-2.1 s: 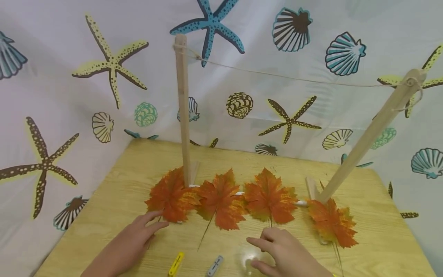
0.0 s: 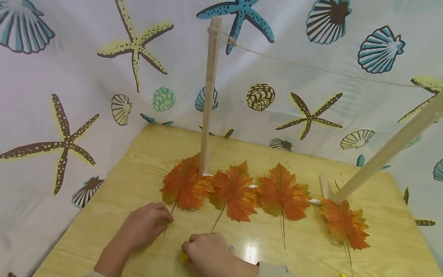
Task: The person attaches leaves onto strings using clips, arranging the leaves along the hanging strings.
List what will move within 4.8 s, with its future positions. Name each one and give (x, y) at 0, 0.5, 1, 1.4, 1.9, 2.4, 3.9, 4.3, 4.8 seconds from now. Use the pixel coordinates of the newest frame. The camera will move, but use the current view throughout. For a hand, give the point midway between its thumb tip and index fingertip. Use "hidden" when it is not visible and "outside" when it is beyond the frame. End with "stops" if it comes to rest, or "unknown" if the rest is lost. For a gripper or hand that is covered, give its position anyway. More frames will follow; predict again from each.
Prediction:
orange maple leaf: (186, 184) (186, 184) (186, 185) (184, 189) (185, 190) (199, 192) (223, 184) (230, 173) (232, 149)
yellow clothespin: (184, 257) (183, 259) (189, 257) (198, 249) (202, 242) (215, 231) (248, 161) (252, 131) (256, 98)
left hand: (165, 214) (166, 215) (169, 216) (174, 215) (177, 205) (183, 192) (220, 148) (226, 131) (232, 109)
right hand: (179, 248) (178, 251) (176, 247) (186, 236) (192, 233) (203, 219) (231, 163) (236, 134) (239, 103)

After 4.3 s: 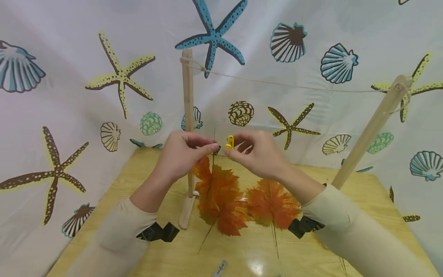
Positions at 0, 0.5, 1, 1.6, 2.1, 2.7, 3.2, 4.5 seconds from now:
orange maple leaf: (215, 185) (216, 161) (216, 149) (214, 134) (215, 133) (211, 131) stops
yellow clothespin: (230, 143) (229, 113) (227, 86) (220, 71) (221, 61) (220, 63) (222, 63) (221, 67)
left hand: (207, 145) (209, 124) (211, 108) (210, 95) (211, 91) (210, 89) (202, 87) (199, 91)
right hand: (215, 147) (214, 119) (211, 95) (207, 79) (208, 67) (207, 68) (208, 69) (207, 73)

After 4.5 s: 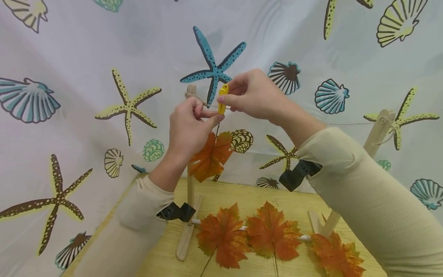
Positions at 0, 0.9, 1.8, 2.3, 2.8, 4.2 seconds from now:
orange maple leaf: (210, 156) (217, 166) (216, 170) stops
yellow clothespin: (223, 99) (219, 113) stops
left hand: (202, 120) (203, 130) (207, 142) (206, 160) (210, 177) (205, 221)
right hand: (210, 104) (207, 115) (223, 127) (226, 163) (225, 181) (213, 244)

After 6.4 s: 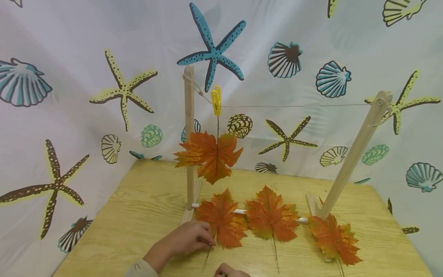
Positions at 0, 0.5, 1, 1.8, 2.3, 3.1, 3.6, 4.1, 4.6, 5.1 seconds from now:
orange maple leaf: (221, 219) (222, 220) (221, 221) (223, 222) (219, 231) (224, 231) (234, 213) (244, 201) (252, 186) (260, 180)
gray clothespin: hidden hidden (224, 271) (232, 256) (237, 240) (244, 215) (245, 195) (252, 180) (254, 159) (259, 143)
left hand: (204, 236) (206, 236) (204, 235) (207, 231) (214, 228) (221, 197) (226, 181) (231, 171) (236, 157) (241, 148)

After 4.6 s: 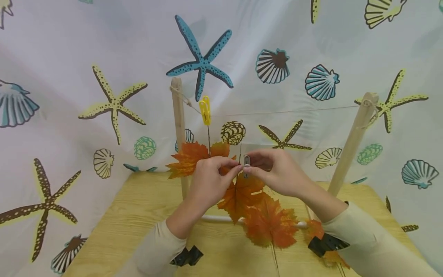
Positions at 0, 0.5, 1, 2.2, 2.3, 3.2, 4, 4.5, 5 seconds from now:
orange maple leaf: (242, 195) (249, 188) (249, 197) (234, 170) (233, 170) (233, 158) (232, 157) (227, 161) (225, 169)
gray clothespin: (246, 165) (250, 150) (255, 155) (241, 121) (240, 117) (237, 108) (235, 109) (236, 117) (235, 116)
left hand: (229, 165) (232, 156) (237, 161) (226, 137) (225, 137) (224, 128) (223, 128) (220, 136) (219, 138)
right hand: (230, 162) (233, 148) (236, 154) (224, 122) (222, 119) (220, 106) (219, 109) (218, 115) (228, 116)

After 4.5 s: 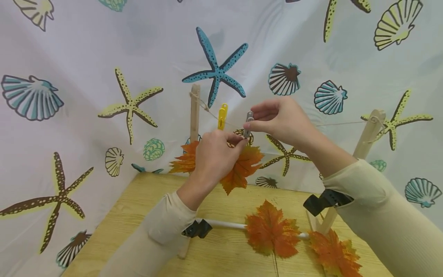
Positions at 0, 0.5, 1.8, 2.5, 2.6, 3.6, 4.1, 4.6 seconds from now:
left hand: (232, 141) (232, 143) (234, 178) (230, 196) (231, 199) (237, 226) (237, 235) (248, 245)
right hand: (233, 121) (244, 122) (240, 175) (240, 193) (240, 197) (244, 229) (247, 243) (256, 264)

